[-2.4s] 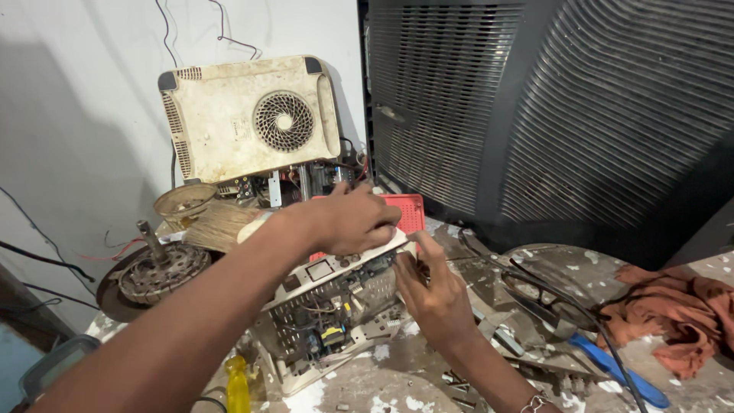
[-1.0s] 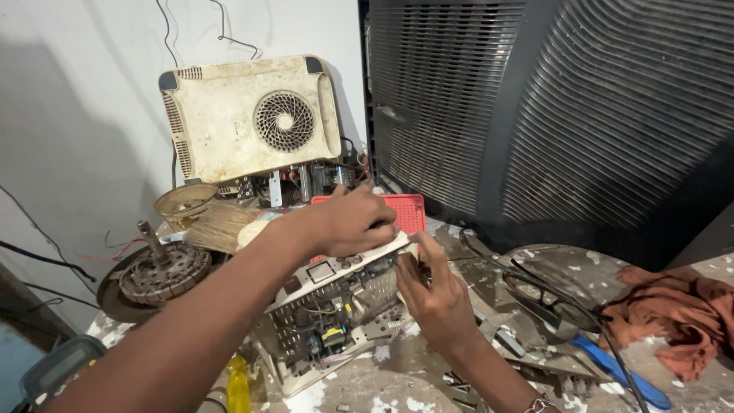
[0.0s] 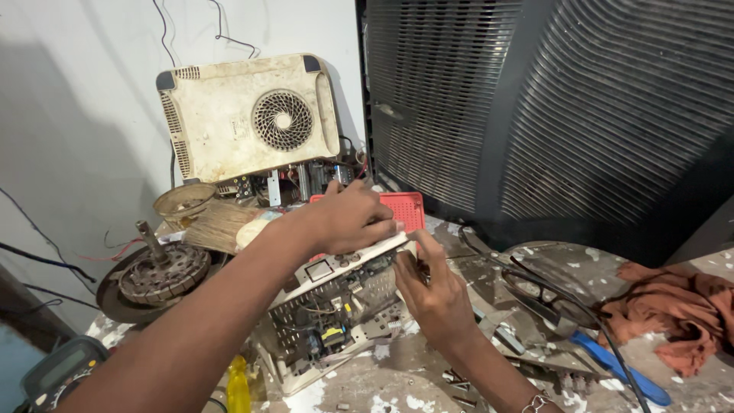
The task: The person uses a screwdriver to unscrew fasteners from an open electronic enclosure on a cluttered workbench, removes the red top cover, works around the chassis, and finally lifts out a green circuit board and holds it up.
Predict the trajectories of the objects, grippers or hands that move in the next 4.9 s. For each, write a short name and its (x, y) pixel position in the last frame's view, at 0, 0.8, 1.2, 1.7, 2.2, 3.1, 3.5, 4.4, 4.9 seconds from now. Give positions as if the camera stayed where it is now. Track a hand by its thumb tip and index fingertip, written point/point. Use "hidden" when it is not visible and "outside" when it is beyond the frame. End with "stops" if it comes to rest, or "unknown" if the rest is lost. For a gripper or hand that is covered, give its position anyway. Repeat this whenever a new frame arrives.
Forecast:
left hand: (393, 233)/(374, 233) (386, 239)/(368, 234) (384, 242)/(378, 228) (389, 238)/(383, 225) (392, 232)/(382, 227) (394, 229)/(372, 231) (398, 236)/(396, 225) (393, 230)/(382, 222) (385, 236)/(384, 228)

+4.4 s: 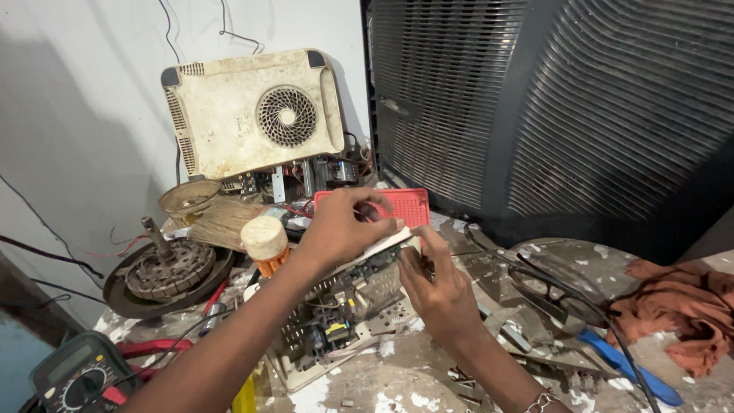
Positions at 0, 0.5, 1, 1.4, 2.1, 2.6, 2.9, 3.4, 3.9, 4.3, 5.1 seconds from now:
cream plastic electronics enclosure: (341, 310) (338, 308) (340, 310) (338, 308) (342, 306) (339, 306) (340, 304) (342, 287) (342, 292) (342, 290) (345, 303)
small metal nut: hidden hidden hidden hidden hidden hidden (397, 213) (387, 277) (377, 343) (368, 396) outside
left hand: (398, 227)/(386, 219) (390, 232)/(388, 225) (398, 225)/(377, 217) (391, 236)/(396, 221) (397, 225)/(388, 210) (393, 230)/(391, 217) (394, 212)/(388, 205) (385, 290)/(384, 274) (365, 398)/(368, 382) (364, 406)/(368, 386) (387, 227)/(388, 212)
right hand: (403, 269)/(404, 251) (402, 271)/(404, 251) (402, 271)/(404, 251) (401, 270)/(403, 251) (403, 268)/(405, 251) (402, 269)/(405, 251) (403, 270)/(404, 250) (421, 273)/(409, 251) (407, 254)/(412, 241) (408, 256)/(413, 241) (405, 266)/(408, 248)

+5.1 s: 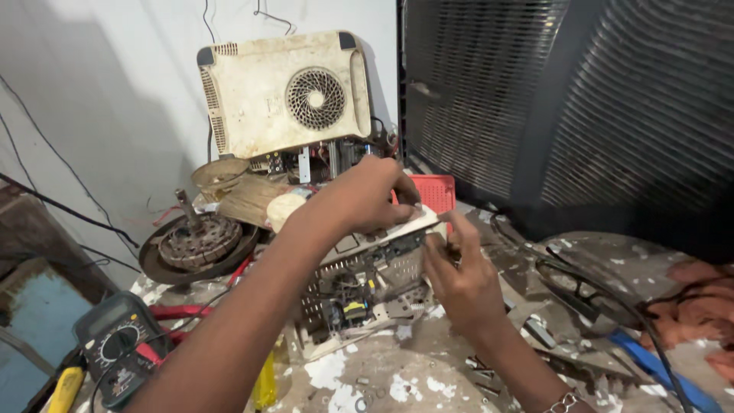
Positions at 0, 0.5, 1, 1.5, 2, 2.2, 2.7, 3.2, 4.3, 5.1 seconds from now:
cream plastic electronics enclosure: (365, 287) (364, 288) (362, 288) (359, 289) (358, 289) (359, 289) (354, 286) (366, 262) (374, 261) (374, 252)
green circuit board: (401, 248) (401, 248) (401, 248) (401, 248) (401, 248) (401, 248) (401, 248) (401, 248) (401, 248) (395, 221)
small metal nut: (420, 213) (418, 217) (419, 214) (420, 210) (421, 212) (423, 212) (414, 185) (373, 332) (361, 377) (361, 377)
left hand: (411, 213)/(413, 199) (411, 216)/(412, 209) (416, 216)/(426, 200) (407, 217)/(424, 211) (411, 223)/(432, 214) (412, 226)/(430, 214) (403, 200)/(413, 182) (371, 353)/(386, 324) (345, 329)/(344, 307) (325, 202)/(326, 191)
right hand: (427, 254)/(431, 236) (428, 261)/(431, 239) (428, 258)/(430, 240) (426, 259)/(430, 241) (426, 258)/(428, 239) (426, 259)/(429, 239) (423, 257)/(427, 240) (431, 246)/(435, 230) (437, 242)/(443, 228) (432, 235)/(430, 220)

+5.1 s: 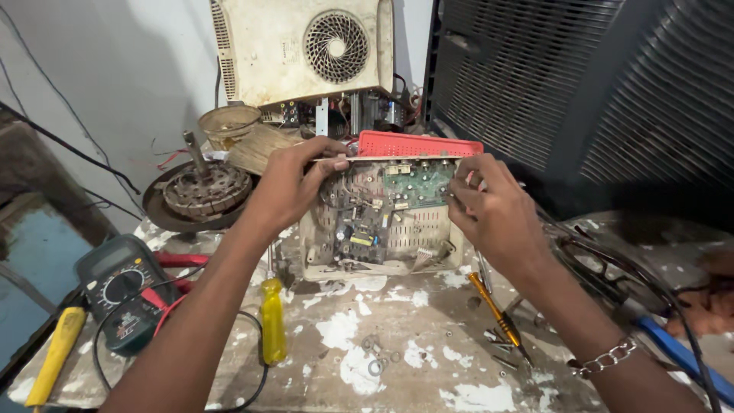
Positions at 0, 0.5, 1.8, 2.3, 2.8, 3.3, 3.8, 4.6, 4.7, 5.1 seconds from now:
cream plastic electronics enclosure: (388, 218) (390, 219) (387, 223) (391, 237) (389, 252) (384, 258) (384, 259) (392, 269) stops
green circuit board: (420, 185) (420, 187) (447, 181) (458, 178) (449, 210) (451, 226) (451, 233) (427, 249) (427, 252) (416, 250)
left hand: (341, 161)/(342, 150) (339, 157)/(340, 149) (333, 160)/(336, 152) (339, 178)/(340, 174) (343, 194)/(342, 191) (346, 204)/(340, 199) (347, 222)/(333, 201) (397, 225)/(390, 211) (397, 223)/(394, 211) (385, 225)/(381, 213)
right hand: (450, 206)/(450, 190) (459, 207)/(457, 190) (488, 204)/(486, 182) (500, 212)/(489, 188) (482, 240)/(472, 248) (482, 252)/(471, 252) (487, 254)/(466, 247) (460, 264)/(440, 252) (458, 268)/(436, 257) (448, 272)/(432, 262)

